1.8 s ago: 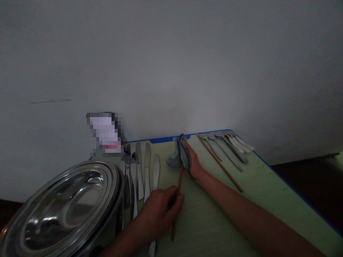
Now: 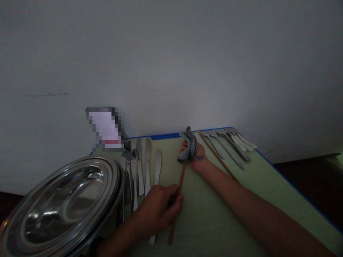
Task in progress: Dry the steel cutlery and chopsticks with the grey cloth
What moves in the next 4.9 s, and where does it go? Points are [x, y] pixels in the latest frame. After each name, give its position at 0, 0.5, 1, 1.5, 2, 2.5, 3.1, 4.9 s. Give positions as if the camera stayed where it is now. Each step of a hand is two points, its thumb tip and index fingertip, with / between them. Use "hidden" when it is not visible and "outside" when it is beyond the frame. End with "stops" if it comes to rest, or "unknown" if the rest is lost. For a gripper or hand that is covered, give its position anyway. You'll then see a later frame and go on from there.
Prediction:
wooden chopstick: [180, 188] [180, 182] [188, 177] [182, 172] [179, 167] [180, 168] [178, 169] [180, 167]
grey cloth: [189, 146] [188, 148] [187, 149] [181, 153] [175, 160] [174, 159] [174, 163] [175, 152]
left hand: [183, 198]/[176, 210] [184, 193]/[180, 195] [192, 219]/[192, 208] [183, 191]/[180, 197] [183, 199]/[175, 208] [186, 199]/[178, 205] stops

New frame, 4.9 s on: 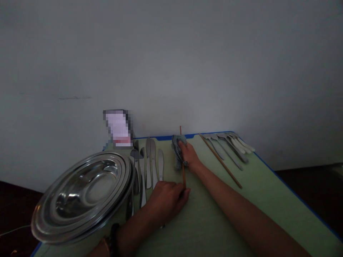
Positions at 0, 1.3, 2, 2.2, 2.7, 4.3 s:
wooden chopstick: [183, 164] [184, 167] [184, 158] stops
grey cloth: [178, 151] [181, 139] [183, 156] [181, 157] [180, 159] hidden
left hand: [187, 191]/[182, 198] [185, 193]/[181, 200] [186, 181]/[181, 186] [183, 175]/[180, 184] [180, 175]/[179, 185] [178, 175]/[180, 188]
right hand: [178, 141]/[177, 148] [182, 131]/[180, 137] [186, 145]/[182, 144] [183, 147]/[181, 146] [183, 147]/[179, 149] unknown

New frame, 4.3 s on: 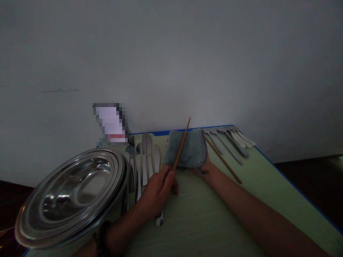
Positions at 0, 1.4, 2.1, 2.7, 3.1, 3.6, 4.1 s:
wooden chopstick: [180, 153] [182, 157] [179, 157] [179, 158] stops
grey cloth: hidden [184, 157] [178, 158] stops
left hand: [175, 172]/[177, 185] [180, 177]/[178, 183] [178, 172]/[175, 169] [183, 175]/[175, 170] [181, 175]/[176, 171] [182, 177]/[176, 173] [182, 177]/[176, 174]

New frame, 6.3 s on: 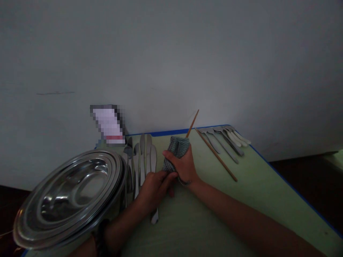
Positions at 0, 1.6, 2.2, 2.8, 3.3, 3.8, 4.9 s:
wooden chopstick: [181, 150] [175, 151] [160, 138] [168, 122] [172, 137] [175, 150] [170, 146]
grey cloth: [176, 152] [178, 157] [161, 145] [171, 126] [182, 125] [192, 121] [181, 126]
left hand: [176, 172]/[173, 191] [181, 183]/[176, 189] [167, 170]/[168, 187] [171, 162]/[171, 174] unknown
right hand: [165, 151]/[178, 143] [178, 141]/[173, 145] [159, 122]/[158, 128] [167, 103]/[166, 111] [185, 103]/[186, 104] [188, 103]/[191, 109] [183, 103]/[184, 111]

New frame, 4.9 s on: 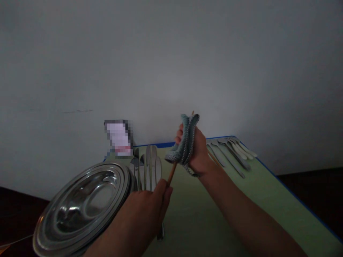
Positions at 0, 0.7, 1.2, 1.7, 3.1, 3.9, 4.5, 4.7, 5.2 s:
wooden chopstick: [176, 163] [196, 164] [175, 163] [164, 154] [216, 157] [221, 166] stops
grey cloth: [185, 141] [221, 126] [210, 139] [201, 148] [186, 190] [177, 195] [176, 165] [175, 168] [186, 152]
steel table knife: [159, 182] [159, 182] [159, 182] [159, 182] [159, 182] [159, 182] [159, 182] [159, 182] [168, 190]
left hand: [166, 192]/[168, 194] [181, 205]/[180, 208] [149, 200]/[152, 205] [143, 188]/[144, 190] [191, 209]/[192, 185] [162, 212]/[156, 184] [169, 220]/[165, 189] [168, 217]/[168, 191] [163, 203]/[168, 193]
right hand: [187, 120]/[188, 128] [223, 104]/[227, 110] unknown

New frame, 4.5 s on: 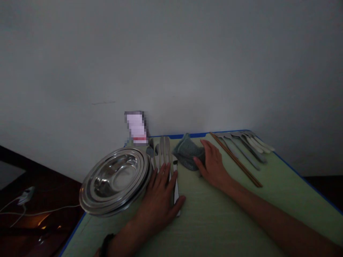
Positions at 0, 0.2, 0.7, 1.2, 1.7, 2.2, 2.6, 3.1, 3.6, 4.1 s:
grey cloth: [189, 152] [187, 155] [198, 141] [209, 136] [208, 146] [201, 150] [198, 153] [195, 153] [194, 156] [194, 160]
steel table knife: [176, 181] [176, 181] [184, 174] [186, 178] [194, 183] [186, 175] [184, 172] [182, 169] stops
left hand: [183, 198]/[179, 172] [181, 195]/[181, 174] [177, 183]/[181, 177] [186, 182]/[181, 180] [191, 178]/[194, 189] [188, 170]/[192, 175] [188, 168]/[190, 176] [186, 164]/[186, 173] [186, 164]/[187, 174] [185, 163]/[187, 169]
right hand: [197, 158]/[201, 142] [193, 166]/[191, 152] [209, 148]/[208, 145] [217, 144]/[216, 142] [214, 150]/[212, 149] [212, 157]/[206, 152] [209, 148]/[205, 147] [201, 164]/[197, 147] [203, 159]/[196, 153] [196, 176]/[189, 165]

